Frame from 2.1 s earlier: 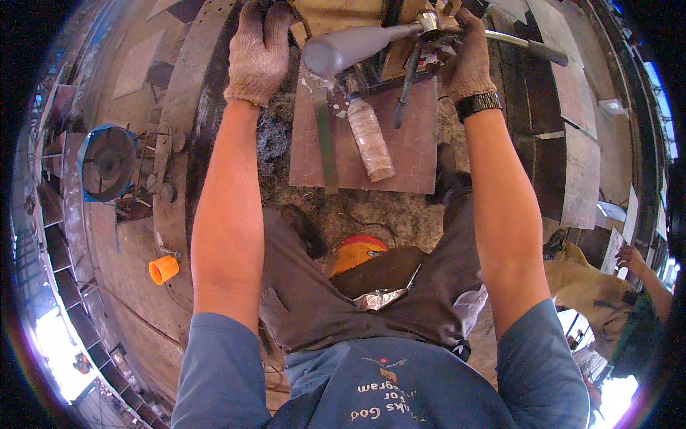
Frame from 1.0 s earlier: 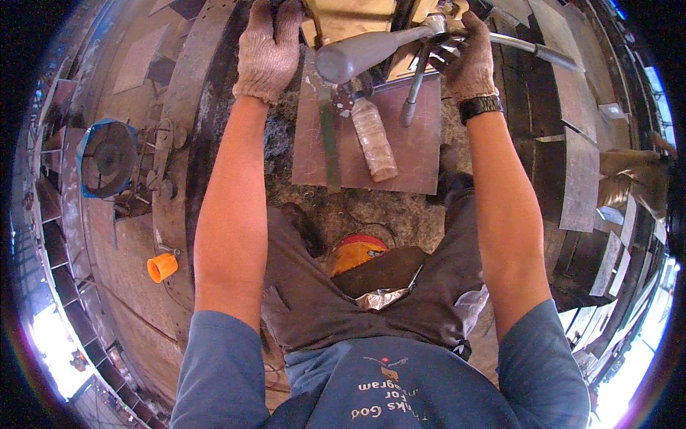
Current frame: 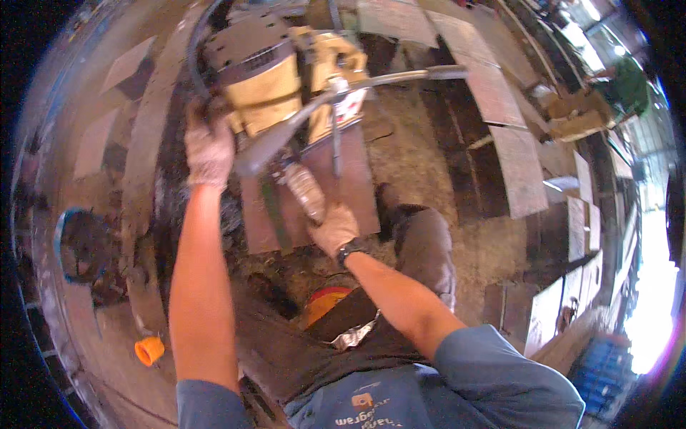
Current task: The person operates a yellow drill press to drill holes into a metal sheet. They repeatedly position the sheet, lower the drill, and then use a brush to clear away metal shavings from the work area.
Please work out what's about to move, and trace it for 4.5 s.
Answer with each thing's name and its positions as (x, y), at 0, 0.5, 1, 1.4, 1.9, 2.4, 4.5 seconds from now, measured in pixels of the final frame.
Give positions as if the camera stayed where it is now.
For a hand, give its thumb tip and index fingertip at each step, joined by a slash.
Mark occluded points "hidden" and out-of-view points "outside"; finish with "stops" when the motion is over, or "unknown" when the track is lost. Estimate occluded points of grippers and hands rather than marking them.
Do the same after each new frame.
left hand: (220, 104)/(214, 95) (221, 110)/(207, 99) (200, 103)/(187, 98) (318, 118)/(275, 111) (277, 133)/(268, 142) (290, 128)/(271, 132) (293, 130)/(270, 129)
right hand: (309, 226)/(329, 212) (318, 213)/(325, 195) (330, 237)/(338, 208) (324, 289)/(328, 282) (324, 289)/(327, 281) (324, 290)/(326, 277) (325, 289)/(328, 273)

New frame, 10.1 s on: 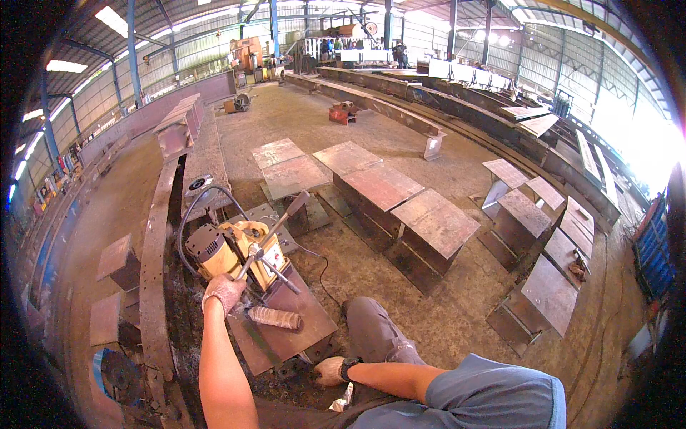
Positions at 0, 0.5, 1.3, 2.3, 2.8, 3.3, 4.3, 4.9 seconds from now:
right hand: (315, 382)/(320, 375) (316, 381)/(320, 375) (317, 382)/(321, 375) (318, 381)/(321, 375) (316, 382)/(321, 375) (319, 381)/(322, 374) (318, 381)/(319, 375) (294, 333)/(302, 307)

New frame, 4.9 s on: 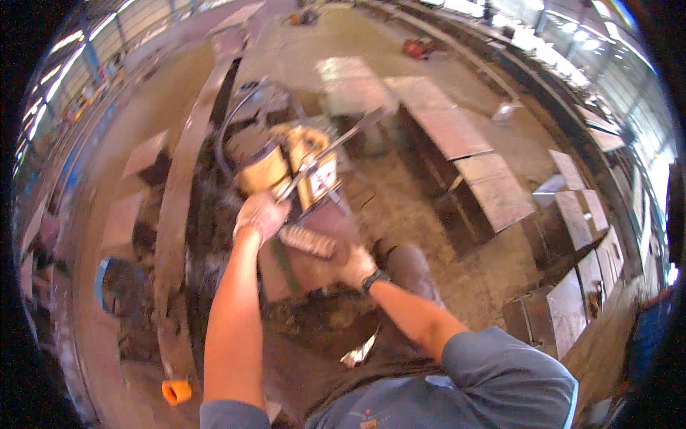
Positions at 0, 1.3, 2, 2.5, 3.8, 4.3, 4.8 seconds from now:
right hand: (324, 265)/(341, 237) (311, 263)/(328, 263) (318, 256)/(323, 248) (329, 292)/(336, 282) (330, 317)/(333, 312) stops

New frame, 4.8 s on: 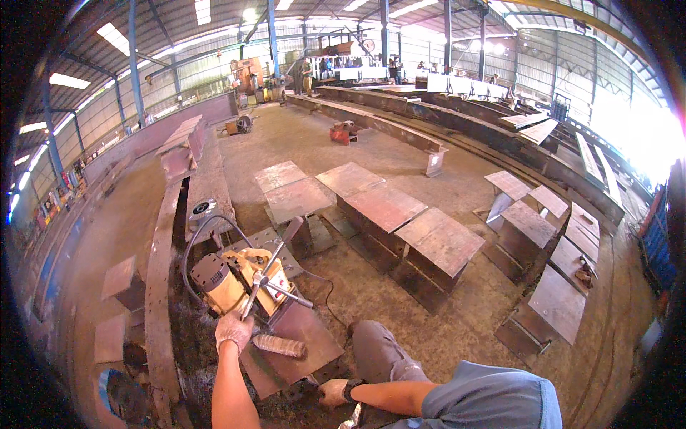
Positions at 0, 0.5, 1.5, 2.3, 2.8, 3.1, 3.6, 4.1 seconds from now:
right hand: (321, 402)/(323, 395) (319, 403)/(322, 396) (319, 402)/(325, 396) (321, 402)/(325, 398) (312, 384)/(318, 378) (298, 360)/(305, 338) (287, 361)/(291, 349) (273, 354)/(285, 360)

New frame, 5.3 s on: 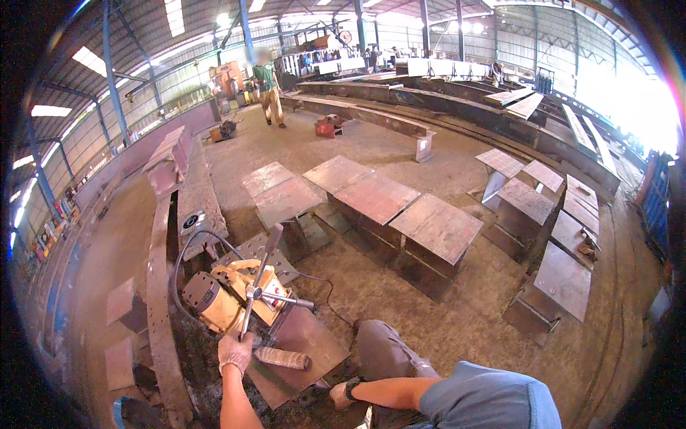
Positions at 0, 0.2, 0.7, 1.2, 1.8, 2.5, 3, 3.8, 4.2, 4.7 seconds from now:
three-spoke metal drill feed handle: (254, 292) (250, 293) (251, 293) (251, 293) (246, 296) (266, 283) (253, 292) (249, 296) (252, 292) (242, 300)
left hand: (249, 333)/(243, 337) (246, 335)/(241, 339) (246, 336)/(241, 338) (246, 336)/(244, 340) (243, 338)/(238, 342) (262, 326)/(256, 329) (250, 334)/(245, 337) (246, 336)/(243, 340) (248, 335)/(243, 338) (241, 341)/(236, 345)
right hand: (337, 405)/(339, 401) (334, 401)/(338, 398) (337, 401)/(338, 397) (337, 402)/(338, 397) (335, 404)/(337, 400) (348, 394)/(351, 392) (337, 399)/(339, 394) (336, 404)/(337, 401) (338, 401)/(339, 399) (330, 406)/(331, 404)

